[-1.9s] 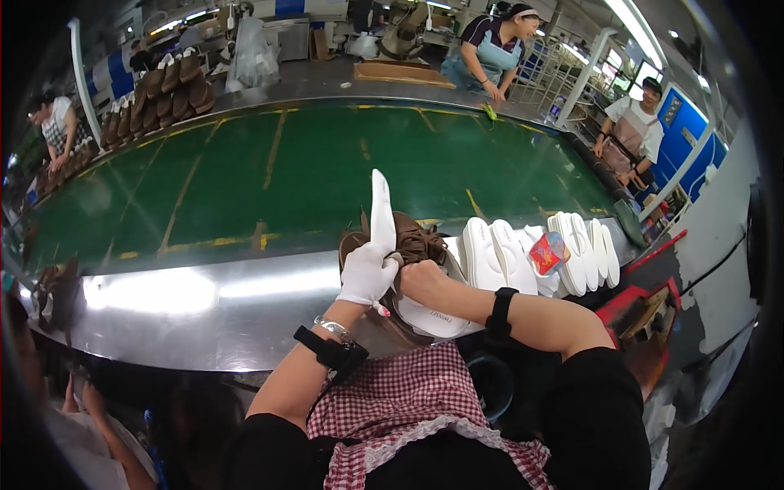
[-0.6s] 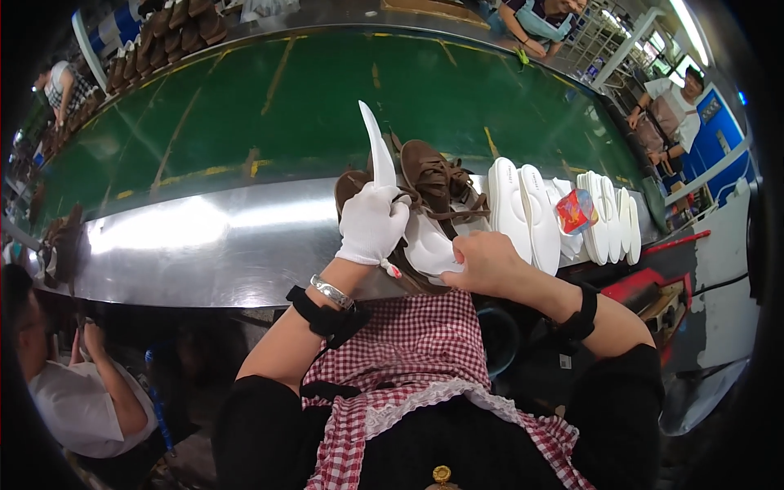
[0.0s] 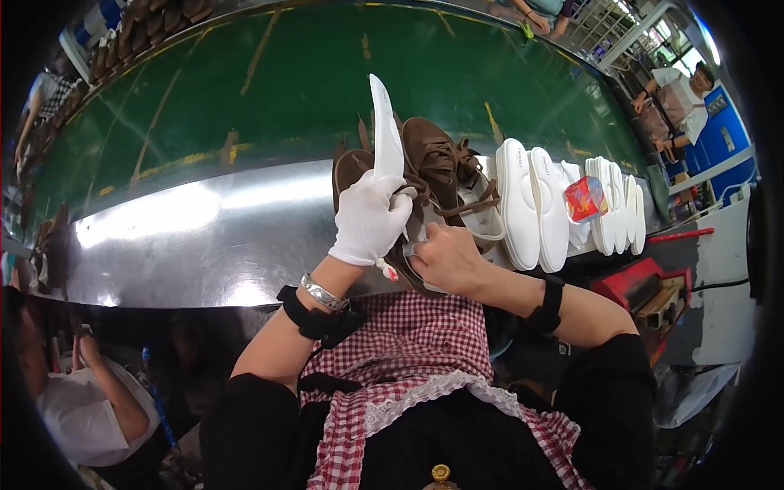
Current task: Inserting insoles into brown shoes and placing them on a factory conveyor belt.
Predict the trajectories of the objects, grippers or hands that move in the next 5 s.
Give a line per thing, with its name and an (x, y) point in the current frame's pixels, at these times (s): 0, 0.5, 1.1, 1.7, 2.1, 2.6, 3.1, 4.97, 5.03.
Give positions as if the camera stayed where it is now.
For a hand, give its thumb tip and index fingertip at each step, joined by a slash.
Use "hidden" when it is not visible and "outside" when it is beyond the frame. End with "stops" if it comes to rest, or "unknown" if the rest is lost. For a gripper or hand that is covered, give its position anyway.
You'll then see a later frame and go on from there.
brown lace-up shoe: (398, 230) (394, 227) (394, 231) (430, 214) stops
brown lace-up shoe: (448, 178) (448, 178) (448, 178) (448, 178) (450, 190) (455, 210) (450, 218) (434, 184) (432, 187)
white insole: (423, 235) (420, 239) (439, 288) (434, 275) (434, 275) (434, 275) (434, 275) hidden hidden
white insole: (386, 132) (380, 138) (383, 146) (438, 139) (584, 240) (529, 284) (513, 254) hidden hidden
left hand: (407, 195)/(403, 186) (405, 196)/(403, 189) (405, 202)/(406, 193) (388, 174)/(407, 172) (464, 188)/(468, 165) (466, 191)/(453, 185) (469, 204)/(460, 199) (471, 201)/(463, 192) (472, 205)/(466, 200)
right hand: (415, 261)/(425, 257) (416, 263)/(429, 258) (438, 282)/(435, 270) (469, 224)/(470, 181) (556, 235)/(581, 202) (496, 269)/(510, 261) (512, 294)/(534, 280) (483, 257)/(476, 253) (477, 246)/(462, 238)

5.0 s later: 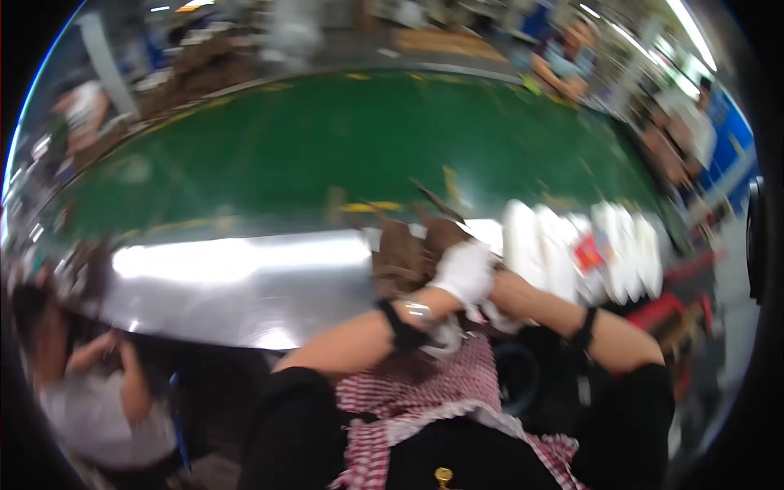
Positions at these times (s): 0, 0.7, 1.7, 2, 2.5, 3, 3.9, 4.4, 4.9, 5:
brown lace-up shoe: (402, 269) (402, 269) (408, 276) (408, 288) (417, 263) (417, 263) (411, 271) (416, 281) (405, 270) (405, 273)
brown lace-up shoe: (456, 251) (445, 249) (470, 277) (470, 277) (467, 262) (454, 271) (471, 262) (472, 278) (473, 268) (476, 267)
white insole: hidden hidden hidden hidden hidden hidden (455, 336) (429, 330) (427, 356) (428, 349)
left hand: (490, 267)/(485, 262) (454, 262)/(455, 256) (418, 335)/(414, 329) (427, 348)/(422, 339) (469, 310)/(466, 301) (459, 328)/(458, 327) (442, 321)/(421, 268) (394, 308)/(392, 274) (389, 320)/(377, 292) (385, 322)/(378, 290)
right hand: (496, 303)/(484, 296) (446, 289)/(432, 283) (427, 348)/(437, 337) (424, 362)/(433, 352) (495, 315)/(498, 317) (489, 325)/(495, 318) (450, 300)/(449, 292) (483, 275)/(488, 264) (512, 294)/(510, 278) (511, 295)/(510, 280)

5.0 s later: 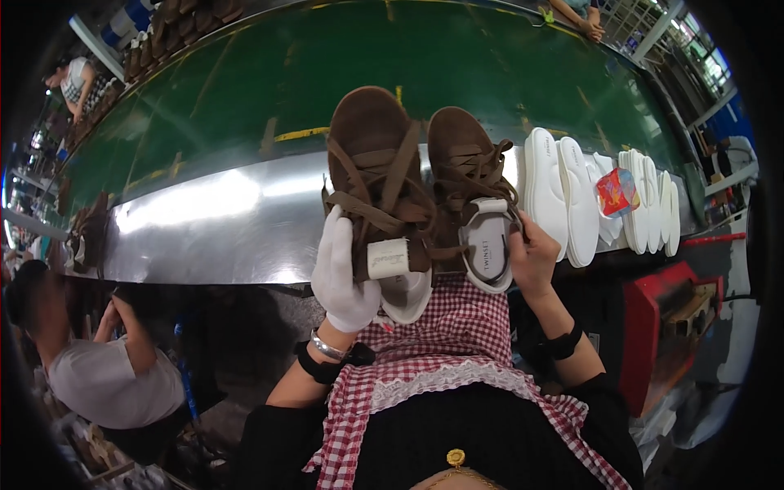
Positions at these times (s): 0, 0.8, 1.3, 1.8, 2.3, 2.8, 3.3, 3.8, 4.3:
brown lace-up shoe: (381, 196) (395, 209) (394, 205) (401, 212) (401, 209) (391, 215) (391, 219) (407, 166) (370, 50)
brown lace-up shoe: (473, 194) (454, 199) (456, 199) (463, 204) (466, 202) (458, 198) (460, 200) (469, 132) (414, 53)
white insole: (404, 289) (417, 267) (420, 260) (421, 272) (426, 279) hidden hidden hidden hidden
white insole: (488, 247) (469, 243) (467, 240) (469, 253) (473, 260) (471, 238) (475, 238) (439, 127) (411, 62)
left hand: (361, 256)/(346, 216) (435, 312)/(428, 289) (435, 307)/(417, 291) (400, 271)/(371, 221) (403, 282)/(378, 235) (437, 306)/(431, 282) (448, 297)/(453, 251) (462, 146)/(450, 138) (404, 89)/(394, 70)
right hand: (513, 228)/(513, 210) (464, 304)/(464, 282) (464, 301)/(470, 275) (491, 251)/(493, 221) (496, 252)/(502, 224) (473, 302)/(472, 276) (489, 252)/(495, 240) (476, 235)/(482, 214) (454, 251)/(456, 228)

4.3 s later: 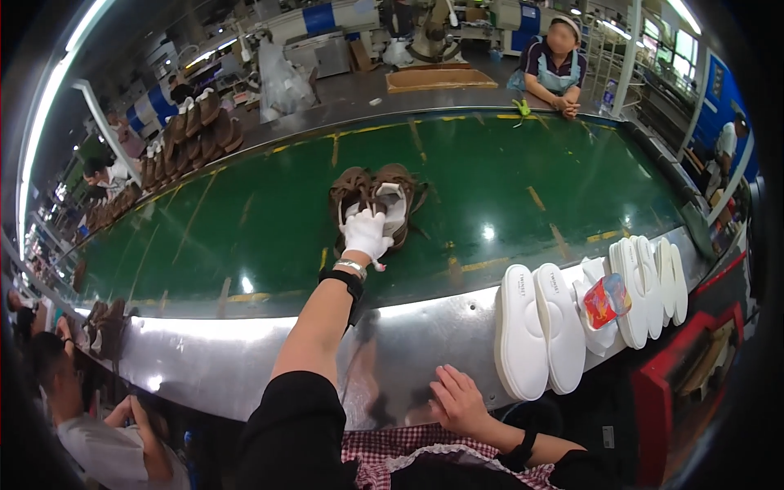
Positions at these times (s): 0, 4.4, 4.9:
brown lace-up shoe: (352, 202) (200, 329) (200, 329)
brown lace-up shoe: (393, 202) (223, 335) (223, 335)
right hand: (435, 403)/(434, 385) (405, 369)/(398, 356) (402, 370)/(396, 355)

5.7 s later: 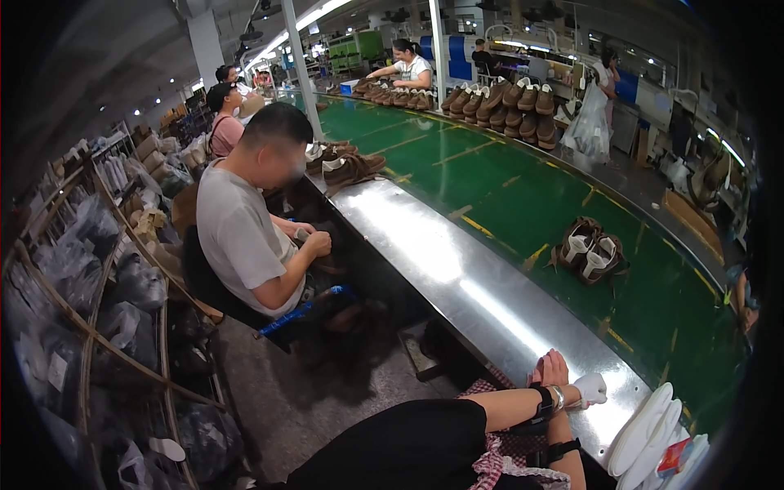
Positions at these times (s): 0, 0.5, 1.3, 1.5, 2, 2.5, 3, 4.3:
left hand: (601, 401)/(595, 402) (593, 410)/(589, 408) (590, 409)/(594, 396) (592, 404)/(592, 399) (595, 412)/(593, 405) (591, 413)/(598, 403) (596, 414)/(599, 403) (595, 424)/(600, 411)
right hand: (538, 372)/(549, 356) (538, 375)/(547, 360) (538, 376)/(549, 362) (537, 377)/(548, 363) (540, 379)/(549, 366) (544, 380)/(553, 367) (544, 381)/(554, 368) (547, 384)/(556, 374)

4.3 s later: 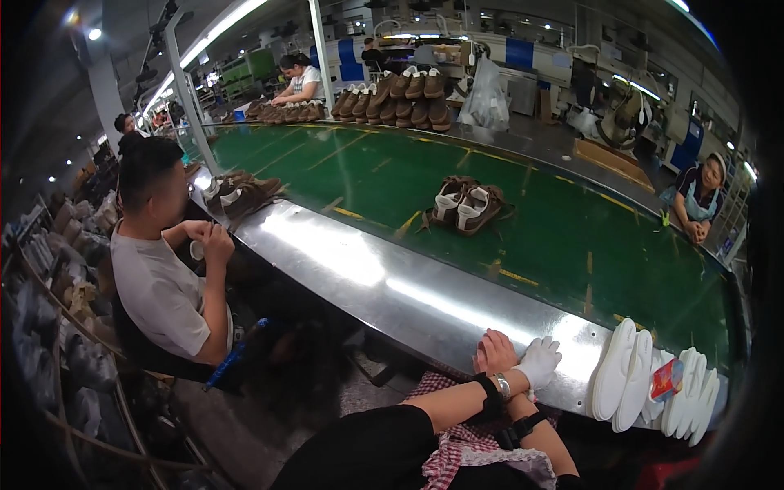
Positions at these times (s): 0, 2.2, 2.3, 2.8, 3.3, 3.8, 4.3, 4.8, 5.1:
left hand: (551, 376)/(552, 362) (546, 337)/(562, 343) (526, 329)/(544, 331) (551, 352)/(567, 355) (558, 385)/(570, 366) (552, 388)/(564, 365) stops
right hand: (479, 352)/(485, 341) (513, 326)/(509, 325) (510, 323)/(503, 326) (526, 314)/(522, 333) (541, 315)/(534, 318) (529, 312)/(523, 333) (516, 331)/(511, 335) (516, 322)/(511, 323) (517, 320)/(511, 328)

